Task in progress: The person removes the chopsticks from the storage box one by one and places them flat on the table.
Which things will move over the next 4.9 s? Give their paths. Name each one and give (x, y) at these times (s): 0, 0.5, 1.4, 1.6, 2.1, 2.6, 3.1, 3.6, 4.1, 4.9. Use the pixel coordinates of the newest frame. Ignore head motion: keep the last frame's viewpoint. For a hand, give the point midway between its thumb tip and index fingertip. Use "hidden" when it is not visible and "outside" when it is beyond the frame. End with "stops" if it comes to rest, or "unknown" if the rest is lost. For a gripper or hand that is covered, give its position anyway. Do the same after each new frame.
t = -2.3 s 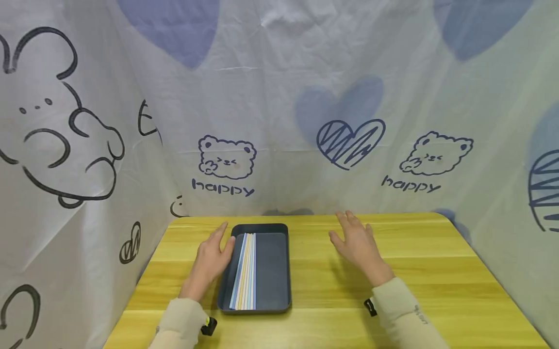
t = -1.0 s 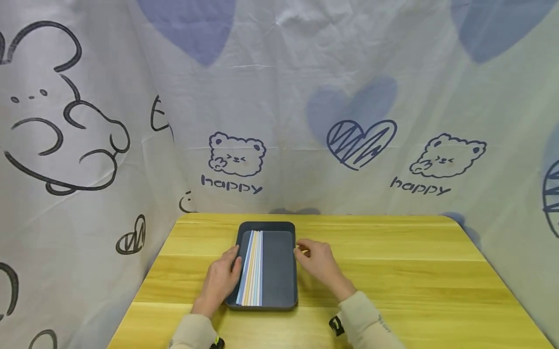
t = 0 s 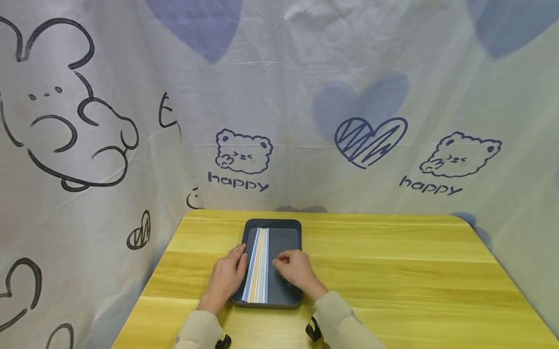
lavender-blue chopstick: (267, 266) (267, 266) (268, 265) (268, 265) (270, 264) (272, 265) (274, 256) (289, 246) (310, 247) (322, 261)
right hand: (274, 257) (265, 262) (268, 267) (267, 267) (268, 269) (268, 267) (270, 255) (286, 247) (306, 247) (319, 259)

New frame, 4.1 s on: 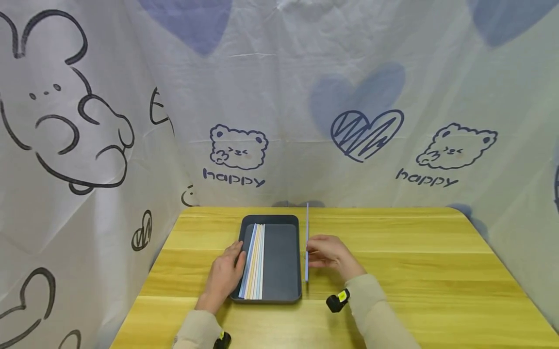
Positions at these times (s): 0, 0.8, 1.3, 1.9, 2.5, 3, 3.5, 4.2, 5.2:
lavender-blue chopstick: (307, 242) (320, 256) stops
right hand: (303, 242) (316, 254) (315, 255) (313, 258) (313, 259) (305, 249) (293, 247) (276, 254) (263, 262)

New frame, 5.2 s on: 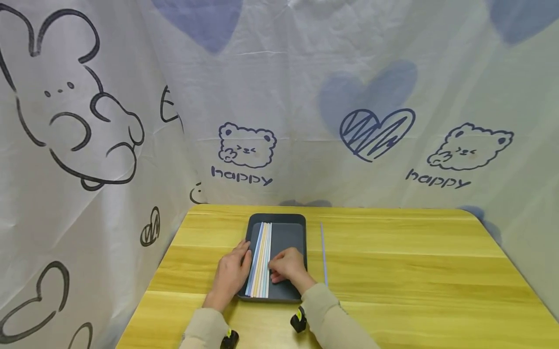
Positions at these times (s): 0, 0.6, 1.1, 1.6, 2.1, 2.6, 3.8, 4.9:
white chopstick: (269, 260) (269, 260) (269, 260) (270, 259) (271, 259) (273, 260) (281, 249) (319, 245)
right hand: (269, 260) (269, 260) (269, 262) (269, 261) (269, 262) (268, 264) (278, 249) (314, 245)

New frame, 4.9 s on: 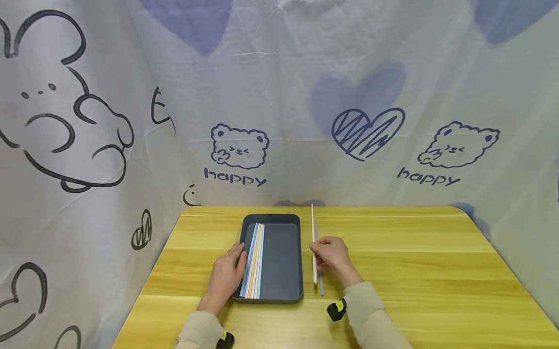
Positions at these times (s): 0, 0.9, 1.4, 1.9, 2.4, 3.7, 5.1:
white chopstick: (314, 244) (323, 250) (325, 253) (325, 255) stops
right hand: (309, 244) (319, 249) (321, 252) (322, 254) (323, 257) (320, 252) (281, 248)

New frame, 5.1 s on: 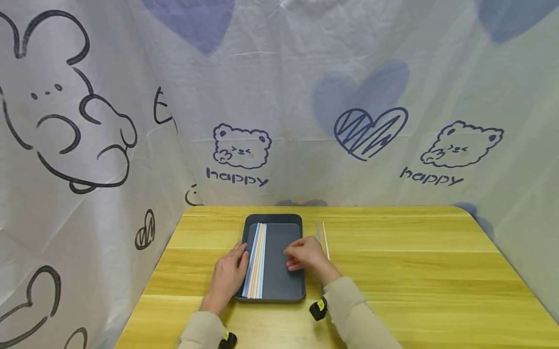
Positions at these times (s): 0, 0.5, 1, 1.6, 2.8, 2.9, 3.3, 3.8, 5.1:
right hand: (284, 248) (273, 254) (266, 257) (263, 261) (264, 265) (264, 264) (263, 265) (264, 265) (270, 257)

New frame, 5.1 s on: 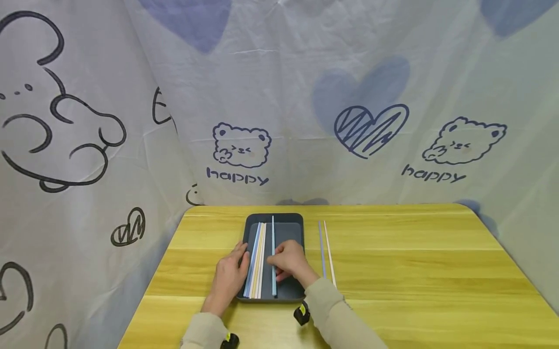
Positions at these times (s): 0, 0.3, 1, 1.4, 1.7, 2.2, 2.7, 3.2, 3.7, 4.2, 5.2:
light blue chopstick: (273, 256) (283, 253) (300, 244) (309, 244) (319, 240) (333, 244) (338, 251) (339, 255) stops
right hand: (271, 256) (280, 251) (297, 244) (305, 243) (316, 240) (328, 243) (334, 249) (334, 254) (334, 255) (334, 256) (315, 242)

